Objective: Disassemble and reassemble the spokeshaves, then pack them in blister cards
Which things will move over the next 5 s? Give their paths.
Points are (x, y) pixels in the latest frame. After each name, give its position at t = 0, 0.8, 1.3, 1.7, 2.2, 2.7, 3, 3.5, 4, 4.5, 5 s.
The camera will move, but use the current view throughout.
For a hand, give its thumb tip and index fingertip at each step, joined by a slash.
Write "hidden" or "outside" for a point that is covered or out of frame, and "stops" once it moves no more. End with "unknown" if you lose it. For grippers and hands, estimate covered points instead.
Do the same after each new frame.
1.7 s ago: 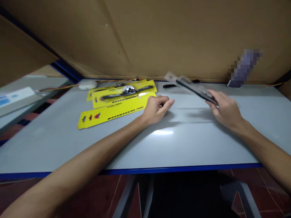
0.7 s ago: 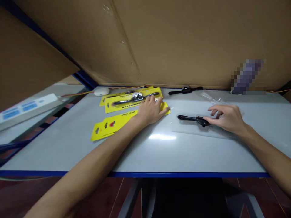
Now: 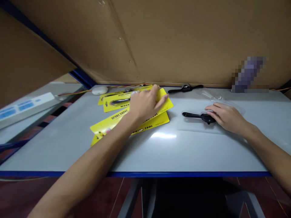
black spokeshave: (207, 117) (209, 116) (209, 116) (209, 115) (210, 115) (209, 115) (209, 116) (207, 118) (207, 118) (207, 118) (201, 120)
yellow and white backing card: (125, 117) (142, 124) (143, 124) (134, 119) (140, 123) (144, 135) (143, 132) (149, 134) (149, 133) (152, 133) (152, 126)
left hand: (165, 95)/(156, 93) (184, 116)/(170, 116) (180, 118)/(168, 115) (172, 113)/(166, 113) (183, 124)/(174, 118) (181, 131)/(168, 124) (171, 114)/(159, 116) (178, 117)/(169, 114) (180, 120)/(170, 116) (178, 117)/(170, 118) (190, 120)/(188, 114)
right hand: (208, 112)/(205, 113) (211, 108)/(208, 113) (211, 107)/(210, 113) (211, 107)/(209, 113) (211, 107)/(209, 113) (211, 107)/(209, 113) (211, 107)/(210, 113) (209, 109)/(207, 114) (209, 109)/(206, 115) (208, 110)/(206, 115) (202, 113)/(198, 112)

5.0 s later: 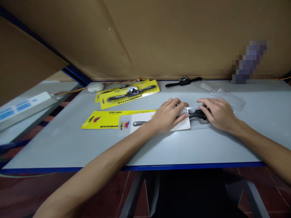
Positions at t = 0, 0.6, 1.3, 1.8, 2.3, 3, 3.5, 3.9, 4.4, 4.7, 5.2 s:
black spokeshave: (200, 114) (195, 111) (190, 112) (188, 113) (206, 111) hidden hidden hidden hidden (173, 95) (129, 83)
clear plastic blister: (201, 121) (197, 117) (193, 118) (191, 120) (209, 120) hidden hidden hidden hidden (178, 96) (131, 84)
yellow and white backing card: (148, 120) (141, 121) (136, 119) (145, 119) (165, 115) (185, 114) (182, 109) (181, 109) (186, 106) (171, 98) (136, 84)
left hand: (188, 114)/(187, 108) (187, 113)/(173, 111) (184, 112)/(167, 112) (189, 110)/(181, 108) (206, 104)/(206, 99) (217, 104)/(231, 92) (213, 89)/(219, 83) (217, 84)/(226, 83) (184, 106)/(186, 100) (168, 97)/(171, 93) (138, 88)/(139, 82)
right hand: (201, 106)/(197, 105) (212, 102)/(214, 105) (216, 108)/(210, 108) (210, 110)/(204, 112) (212, 101)/(205, 106) (219, 98)/(207, 104) unknown

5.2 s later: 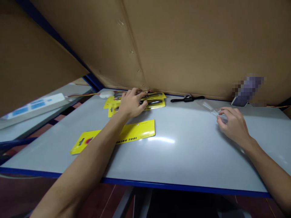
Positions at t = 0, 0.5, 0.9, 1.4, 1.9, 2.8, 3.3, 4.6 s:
yellow and white backing card: (145, 97) (138, 100) stops
black spokeshave: (188, 99) (188, 99) (182, 103) (191, 116) (198, 126) (194, 109) (198, 119) (204, 128)
clear plastic blister: (218, 114) (215, 112) (214, 115) (198, 111) (196, 119) (193, 106) (196, 124) (203, 133)
yellow and white backing card: (123, 134) (123, 134) (123, 134) (123, 134) (123, 134) (123, 134) (123, 134) (131, 139)
left hand: (146, 100)/(147, 94) (175, 112)/(177, 103) (174, 112)/(174, 111) (171, 119)/(178, 117) (180, 122)/(176, 124) (166, 102)/(162, 109) unknown
right hand: (219, 117)/(219, 116) (218, 118)/(218, 108) (215, 118)/(218, 112) (212, 118)/(209, 109) (203, 130)/(200, 114) (208, 120)/(206, 125) (207, 123)/(208, 130) (214, 118)/(209, 118)

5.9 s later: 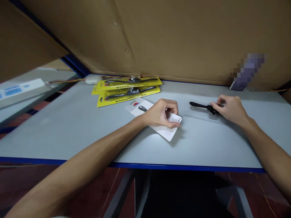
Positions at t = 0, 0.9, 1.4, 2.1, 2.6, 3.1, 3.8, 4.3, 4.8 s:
black spokeshave: (211, 108) (207, 115) (207, 115) (208, 117) (207, 116) (206, 119) (189, 113) (205, 106) (211, 104)
clear plastic blister: (210, 114) (207, 121) (208, 121) (208, 123) (207, 122) (206, 125) (191, 119) (206, 111) (212, 109)
yellow and white backing card: (152, 118) (139, 113) (140, 114) (140, 115) (140, 117) (146, 119) (139, 114) (164, 110) (173, 110)
left hand: (180, 124)/(171, 118) (176, 102)/(171, 99) (177, 108)/(171, 104) (176, 110)/(173, 110) (177, 109)/(177, 111) (183, 113)/(182, 113) (177, 105)/(166, 110) (146, 82)/(135, 93) (155, 89)/(152, 99)
right hand: (209, 103)/(219, 107) (205, 109)/(218, 114) (204, 106)/(213, 112) (205, 106)/(214, 114) (205, 107)/(213, 114) (203, 110)/(210, 115) (212, 104)/(218, 111) (224, 98)/(225, 98) (234, 95)/(234, 101)

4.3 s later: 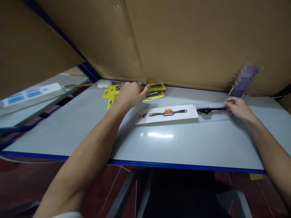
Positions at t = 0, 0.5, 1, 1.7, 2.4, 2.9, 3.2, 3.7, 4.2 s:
black spokeshave: (206, 110) (211, 109) (218, 105) (223, 103) (217, 102) (215, 102) (215, 102) (213, 103) hidden
clear plastic blister: (206, 115) (212, 113) (219, 110) (224, 108) (218, 106) (217, 107) (215, 106) (214, 106) hidden
yellow and white backing card: (167, 114) (176, 114) (184, 112) (190, 104) (183, 102) (184, 103) (183, 103) (183, 102) (190, 109)
left hand: (152, 87)/(142, 98) (160, 94)/(156, 103) (159, 94)/(157, 98) (154, 85)/(163, 90) (150, 86)/(160, 86) (156, 89)/(165, 89) (156, 90)/(164, 89) (157, 90)/(164, 89) (168, 99)/(175, 95)
right hand: (223, 103)/(224, 104) (232, 101)/(232, 106) (235, 99)/(236, 99) (237, 95)/(241, 98) (234, 99)/(237, 95) (228, 100)/(230, 94) (224, 100)/(225, 95) (219, 107)/(217, 97) (213, 114)/(208, 101)

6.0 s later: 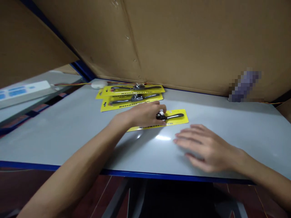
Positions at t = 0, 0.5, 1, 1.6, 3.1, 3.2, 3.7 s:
black spokeshave: (161, 116) (149, 105) (150, 106) (181, 126) (184, 129) (182, 127) (187, 121)
clear plastic blister: (162, 117) (150, 106) (151, 107) (181, 127) (185, 130) (183, 126) (187, 119)
yellow and white backing card: (157, 122) (146, 111) (144, 110) (168, 129) (179, 131) (180, 132) (182, 124)
left hand: (164, 122)/(164, 114) (160, 104)/(157, 99) (154, 101)/(148, 102) (183, 123)/(178, 121) (183, 133)/(180, 132) (178, 125)/(175, 124) (170, 101)/(169, 110)

